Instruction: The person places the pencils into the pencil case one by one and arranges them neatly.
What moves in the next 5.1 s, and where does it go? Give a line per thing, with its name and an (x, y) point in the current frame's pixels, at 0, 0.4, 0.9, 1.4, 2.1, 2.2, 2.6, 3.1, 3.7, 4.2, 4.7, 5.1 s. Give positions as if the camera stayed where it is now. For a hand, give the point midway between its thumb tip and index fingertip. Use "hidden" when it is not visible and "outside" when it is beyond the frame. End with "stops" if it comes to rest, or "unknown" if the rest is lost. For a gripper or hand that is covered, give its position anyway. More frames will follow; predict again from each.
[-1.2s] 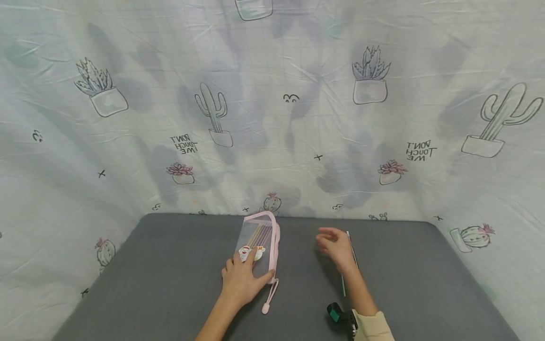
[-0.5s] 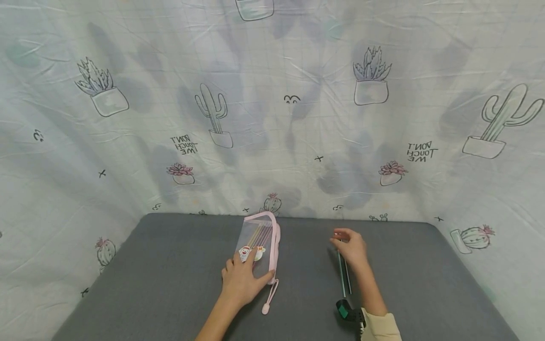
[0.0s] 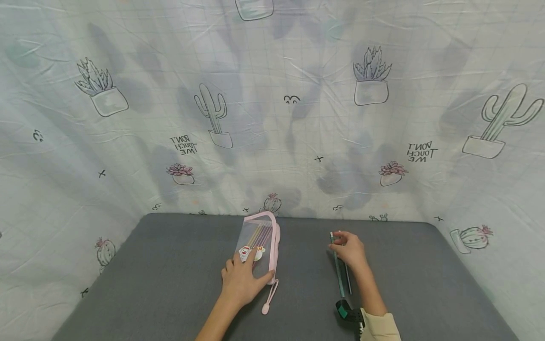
teal pencil: (337, 265) (334, 264) (329, 265) (326, 266) (318, 264) (316, 263) (304, 263) (295, 262) (285, 256) (280, 250) (277, 248) (274, 247)
right hand: (331, 243) (328, 249) (324, 255) (321, 255) (314, 253) (312, 252) (301, 253) (292, 252) (283, 245) (279, 239) (277, 237) (274, 238)

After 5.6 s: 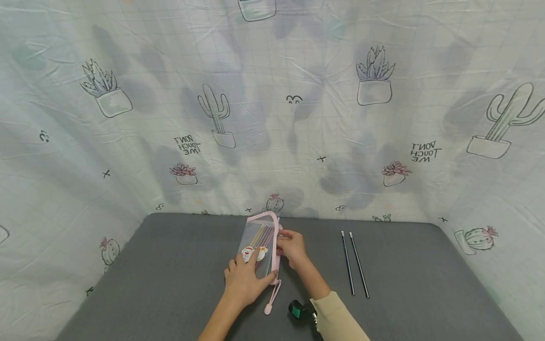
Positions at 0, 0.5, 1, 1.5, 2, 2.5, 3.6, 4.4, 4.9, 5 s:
right hand: (273, 238) (275, 240) (284, 243) (295, 244) (302, 242) (315, 239) (344, 240) (337, 250) stops

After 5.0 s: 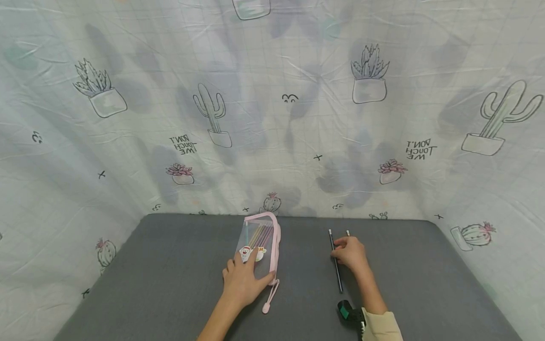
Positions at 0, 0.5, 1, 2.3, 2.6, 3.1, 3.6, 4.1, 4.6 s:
dark blue pencil: (336, 261) (329, 261) (322, 257) (300, 258) (294, 256) (283, 252) (279, 247) (275, 246) (271, 245)
right hand: (333, 252) (328, 250) (320, 246) (297, 247) (291, 246) (280, 241) (276, 237) (274, 235) (270, 237)

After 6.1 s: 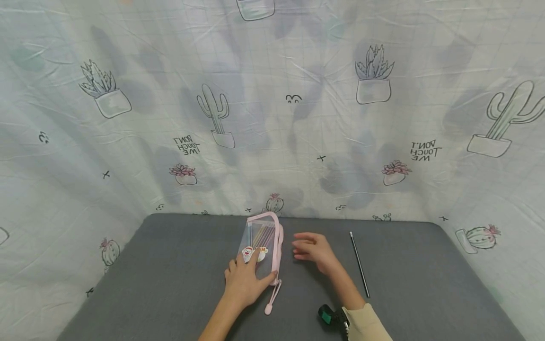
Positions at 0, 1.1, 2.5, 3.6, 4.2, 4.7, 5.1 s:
black pencil: (359, 264) (359, 264) (360, 265) (352, 266) (339, 263) (328, 262) (320, 262)
right hand: (292, 242) (319, 240) (352, 247) (348, 254) (336, 250) (325, 250) (317, 250)

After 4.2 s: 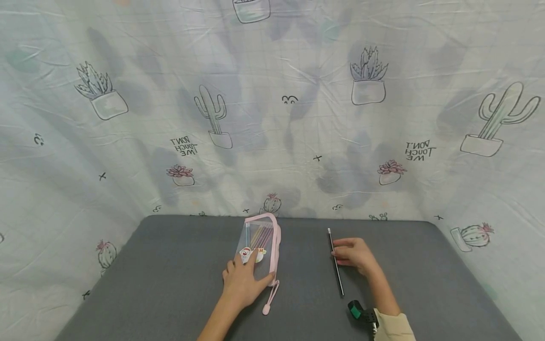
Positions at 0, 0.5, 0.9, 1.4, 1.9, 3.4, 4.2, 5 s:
black pencil: (336, 262) (325, 262) (317, 262) (305, 262) (293, 258) (275, 246) (268, 246) hidden
right hand: (333, 250) (322, 250) (314, 250) (300, 250) (289, 247) (273, 235) (268, 238) (287, 239)

